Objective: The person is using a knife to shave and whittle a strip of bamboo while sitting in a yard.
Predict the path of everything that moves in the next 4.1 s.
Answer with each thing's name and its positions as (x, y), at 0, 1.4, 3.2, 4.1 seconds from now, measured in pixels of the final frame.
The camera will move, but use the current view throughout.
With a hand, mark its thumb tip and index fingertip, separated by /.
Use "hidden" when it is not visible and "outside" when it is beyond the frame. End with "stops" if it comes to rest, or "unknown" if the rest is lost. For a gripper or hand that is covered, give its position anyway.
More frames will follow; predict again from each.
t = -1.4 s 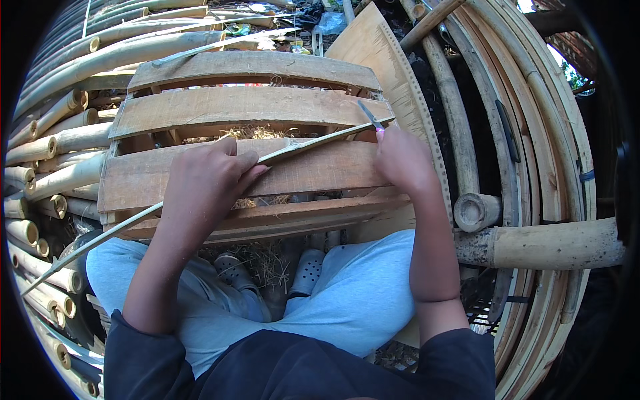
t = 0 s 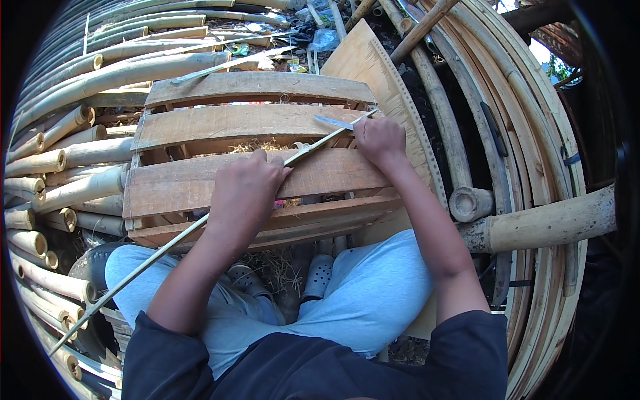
long thin bamboo strip: (290, 161) (277, 172) (291, 166) (301, 170)
pink-handled knife: (341, 124) (349, 134) (311, 142) (305, 151)
left hand: (288, 173)/(270, 172) (271, 187)/(256, 181) (275, 183)/(276, 167) (281, 192)/(280, 188)
right hand: (361, 119)/(369, 133) (346, 140)/(361, 133) (334, 139)/(339, 161) (331, 146)/(338, 169)

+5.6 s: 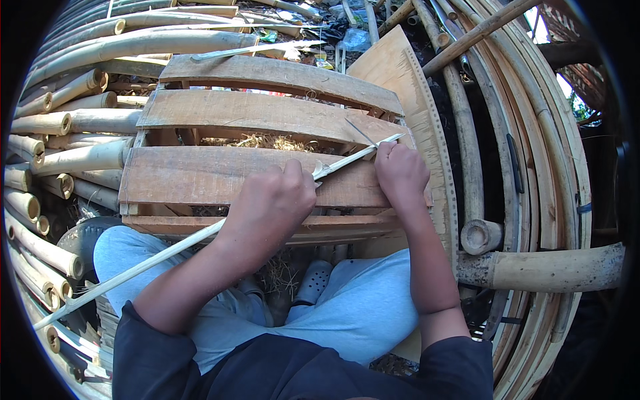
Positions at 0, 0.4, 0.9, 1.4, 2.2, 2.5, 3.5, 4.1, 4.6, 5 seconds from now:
long thin bamboo strip: (317, 175) (313, 173) (304, 173) (310, 171) (316, 170) (315, 172) (315, 173) (299, 147) (358, 24) hidden
pink-handled knife: (367, 137) (388, 150) (340, 146) (356, 149) (352, 139) (343, 146) (417, 145) (416, 134) (426, 126) (425, 129)
left hand: (298, 191)/(290, 189) (301, 189)/(294, 180) (302, 184)/(288, 176) (306, 181)/(292, 176) (311, 183)/(301, 169) (312, 186)/(299, 175) (310, 184)/(296, 175) (294, 164)/(295, 128) (352, 36)/(345, 14) unknown
right hand: (382, 143)/(384, 164) (404, 135)/(405, 155) (364, 145)/(363, 168) (379, 152)/(373, 171) (380, 143)/(377, 162) (378, 140)/(379, 162) (430, 141)/(428, 158) (417, 126)/(418, 149) (421, 126)/(429, 139) (422, 130)/(428, 143)

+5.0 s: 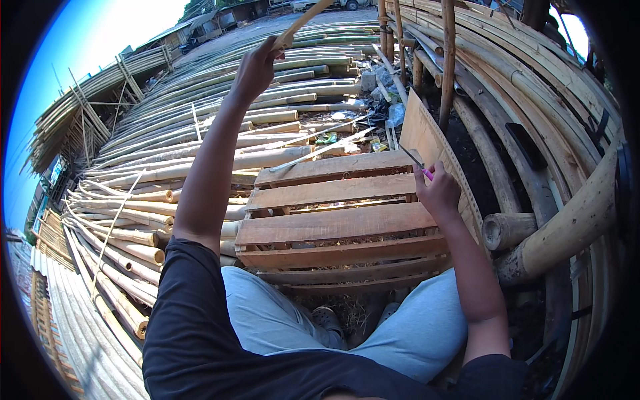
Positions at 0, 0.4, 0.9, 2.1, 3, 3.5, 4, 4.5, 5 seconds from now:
long thin bamboo strip: (286, 37) (206, 85) (279, 158) (344, 197) (359, 199) (382, 190) (383, 193) (361, 180) (349, 197)
pink-handled knife: (420, 165) (416, 165) (416, 165) (390, 177) (422, 163) (423, 159) (418, 168) (437, 185) (458, 184)
left hand: (276, 52)/(282, 40) (175, 85)/(171, 83) (213, 184)/(212, 182) (323, 217)/(301, 189) (274, 244)/(278, 239) (311, 234)/(311, 235) (335, 224)/(334, 229) (308, 204)/(317, 225) (285, 231)/(279, 250)
right hand: (416, 167)/(431, 174) (413, 167)/(428, 174) (412, 166)/(427, 172) (400, 179)/(399, 176) (425, 169)/(427, 157) (424, 167)/(431, 154) (420, 178)/(427, 170) (433, 193)/(441, 195) (453, 196)/(460, 194)

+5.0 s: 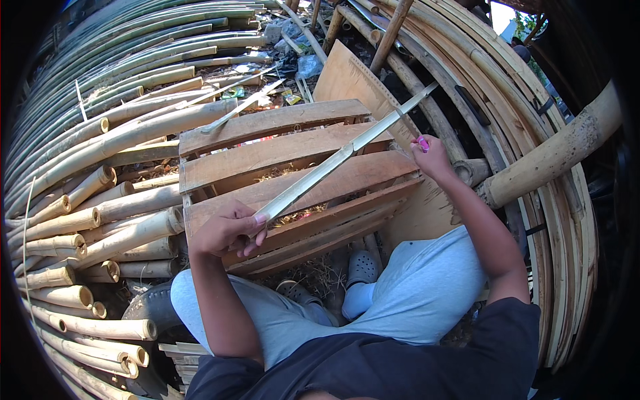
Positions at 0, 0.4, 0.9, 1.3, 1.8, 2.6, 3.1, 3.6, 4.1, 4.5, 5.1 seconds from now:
long thin bamboo strip: (345, 152) (342, 173) (339, 174) (338, 173) (337, 168) (371, 142) (367, 153) (367, 158) (369, 156) stops
pink-handled knife: (415, 134) (408, 131) (402, 133) (412, 132) (416, 122) (377, 136) (374, 147) (378, 142) (382, 135) (385, 139) (375, 142)
left hand: (263, 209)/(258, 237) (240, 256)/(223, 278) (238, 250)/(220, 273) (251, 247)/(252, 228) (253, 226)/(256, 234) (315, 178)/(313, 168) (306, 204)/(302, 185) (312, 208)/(313, 199) (312, 204)/(317, 190) (309, 207)/(318, 188) (307, 206)/(318, 191)
right hand: (412, 145)/(416, 142) (407, 135)/(405, 126) (411, 134)/(412, 132) (410, 134)/(413, 133) (411, 124)/(414, 122) (392, 144)/(391, 148) (384, 152)/(387, 163) (385, 148)/(390, 164) (375, 143)/(382, 162) (391, 144)/(397, 167) (387, 146)/(393, 171)

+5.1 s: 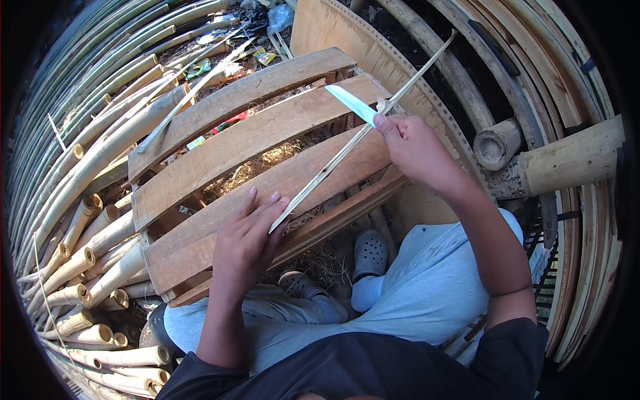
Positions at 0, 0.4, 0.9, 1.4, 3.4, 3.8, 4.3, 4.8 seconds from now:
pink-handled knife: (364, 111) (376, 105) (347, 131) (333, 143) (319, 151) (312, 165) (366, 110) (380, 101)
right hand: (382, 115)/(394, 150) (389, 110)/(397, 144) (362, 137)/(381, 173) (352, 148)/(367, 182) (341, 154)/(354, 189) (341, 186)/(352, 186) (378, 136)/(388, 138) (391, 114)/(395, 143)

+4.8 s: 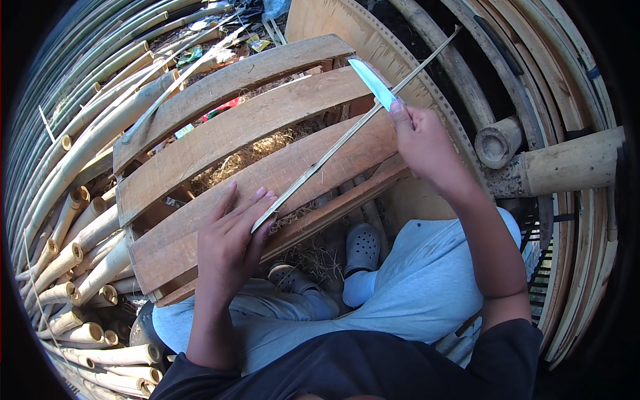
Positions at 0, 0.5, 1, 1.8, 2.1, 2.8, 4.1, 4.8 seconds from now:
pink-handled knife: (381, 91) (379, 90) (383, 86) (364, 101) (345, 110) (364, 101) (374, 96) (377, 74)
right hand: (393, 104)/(395, 136) (394, 99)/(395, 128) (390, 95)/(400, 126) (386, 105)/(388, 138) (367, 112)/(372, 145) (378, 112)/(384, 143) (391, 99)/(407, 134) (388, 81)/(407, 112)

